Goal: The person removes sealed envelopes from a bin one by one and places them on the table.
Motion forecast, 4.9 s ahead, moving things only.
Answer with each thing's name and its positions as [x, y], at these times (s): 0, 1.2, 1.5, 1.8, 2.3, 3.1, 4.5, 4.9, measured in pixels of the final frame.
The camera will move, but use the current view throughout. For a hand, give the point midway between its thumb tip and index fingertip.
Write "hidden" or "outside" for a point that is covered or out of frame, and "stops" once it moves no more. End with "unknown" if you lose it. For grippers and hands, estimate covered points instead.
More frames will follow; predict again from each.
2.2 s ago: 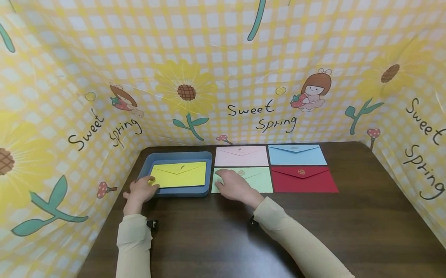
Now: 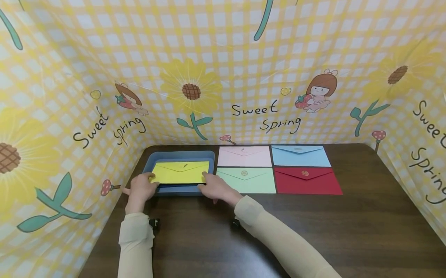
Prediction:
yellow envelope: [180, 172] [184, 168] [188, 168] [191, 167] [194, 169] [201, 174] [227, 176] [235, 177]
left hand: [150, 177] [151, 173] [155, 171] [159, 170] [161, 172] [162, 175] [132, 178] [132, 179]
right hand: [194, 178] [202, 171] [210, 170] [213, 169] [216, 172] [222, 175] [249, 177] [257, 179]

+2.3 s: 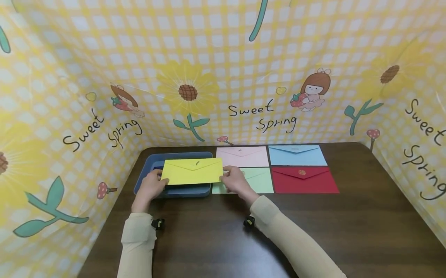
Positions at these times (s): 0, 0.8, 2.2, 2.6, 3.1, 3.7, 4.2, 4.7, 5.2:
yellow envelope: [192, 171] [199, 175] [226, 176] [233, 177] [237, 180] [247, 185] [246, 189] [245, 197] [244, 203]
left hand: [159, 175] [160, 177] [129, 182] stops
right hand: [214, 173] [221, 175] [247, 177] [255, 179] [259, 181] [269, 187] [269, 191] [267, 197] [266, 203]

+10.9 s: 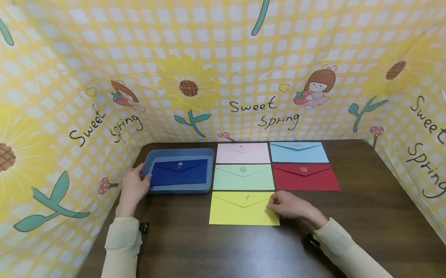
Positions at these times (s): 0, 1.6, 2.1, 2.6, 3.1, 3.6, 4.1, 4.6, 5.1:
right hand: [261, 209] [196, 173] [194, 174] [192, 175] [193, 172] [194, 170] [194, 169] [199, 169] [208, 169]

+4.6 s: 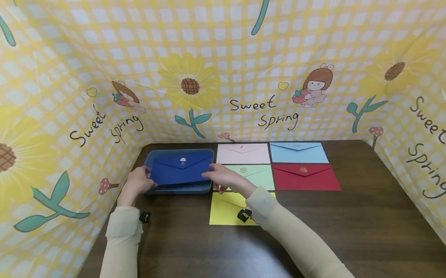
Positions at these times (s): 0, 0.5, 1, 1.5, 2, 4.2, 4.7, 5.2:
dark blue envelope: [181, 169] [185, 169] [186, 167] [187, 167] [191, 168] [216, 170] [219, 171] [223, 172]
left hand: [147, 177] [151, 175] [152, 173] [153, 174] [156, 173] [131, 182] [130, 178] [131, 178]
right hand: [200, 169] [208, 170] [210, 173] [210, 173] [214, 172] [238, 172] [241, 174] [245, 175]

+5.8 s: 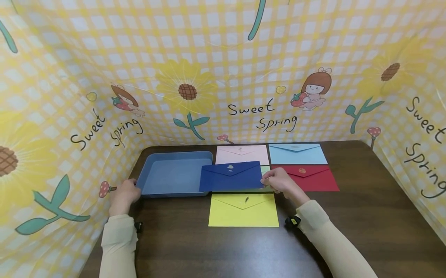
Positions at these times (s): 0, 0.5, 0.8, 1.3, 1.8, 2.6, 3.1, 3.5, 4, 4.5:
dark blue envelope: [231, 177] [235, 178] [239, 180] [243, 181] [246, 184] [255, 191] [259, 196] [263, 198] [271, 202] [280, 204]
right hand: [253, 180] [258, 182] [261, 183] [266, 184] [270, 187] [280, 196] [284, 201] [289, 204] [297, 209] [306, 211]

